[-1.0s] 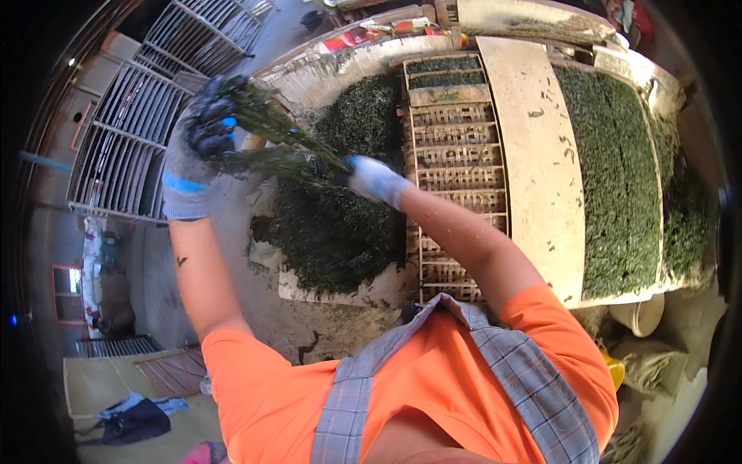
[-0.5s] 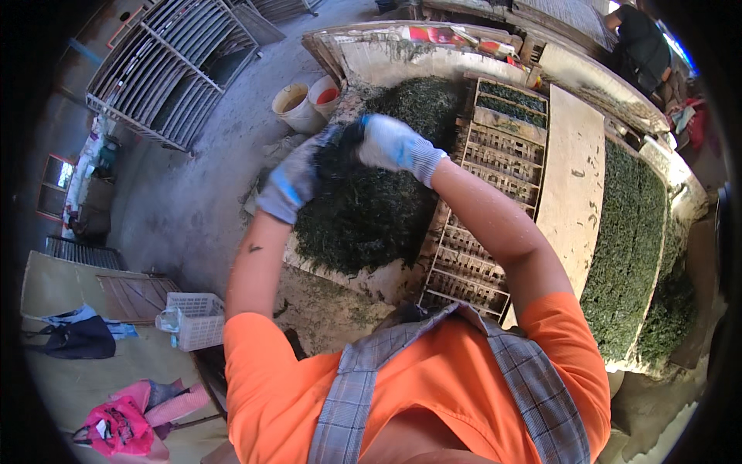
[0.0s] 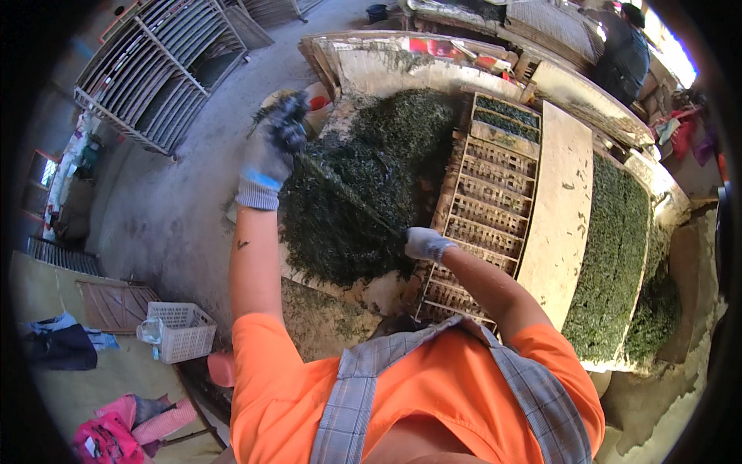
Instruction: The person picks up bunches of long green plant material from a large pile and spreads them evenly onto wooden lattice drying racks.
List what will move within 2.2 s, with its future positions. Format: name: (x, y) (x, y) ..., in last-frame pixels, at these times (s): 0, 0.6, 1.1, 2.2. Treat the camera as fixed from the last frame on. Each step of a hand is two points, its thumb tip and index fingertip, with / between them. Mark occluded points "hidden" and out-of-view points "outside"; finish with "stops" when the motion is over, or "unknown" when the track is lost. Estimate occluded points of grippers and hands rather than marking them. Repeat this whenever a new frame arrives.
bunch of long green plant strands: (319, 168) (342, 197) (545, 199) (496, 162)
left hand: (294, 103)/(312, 96) (320, 147)/(340, 150) (558, 212)/(556, 220) (461, 157)/(452, 135)
right hand: (400, 242)/(401, 237) (428, 217)/(421, 209) (553, 192)/(544, 174) (538, 167)/(535, 166)

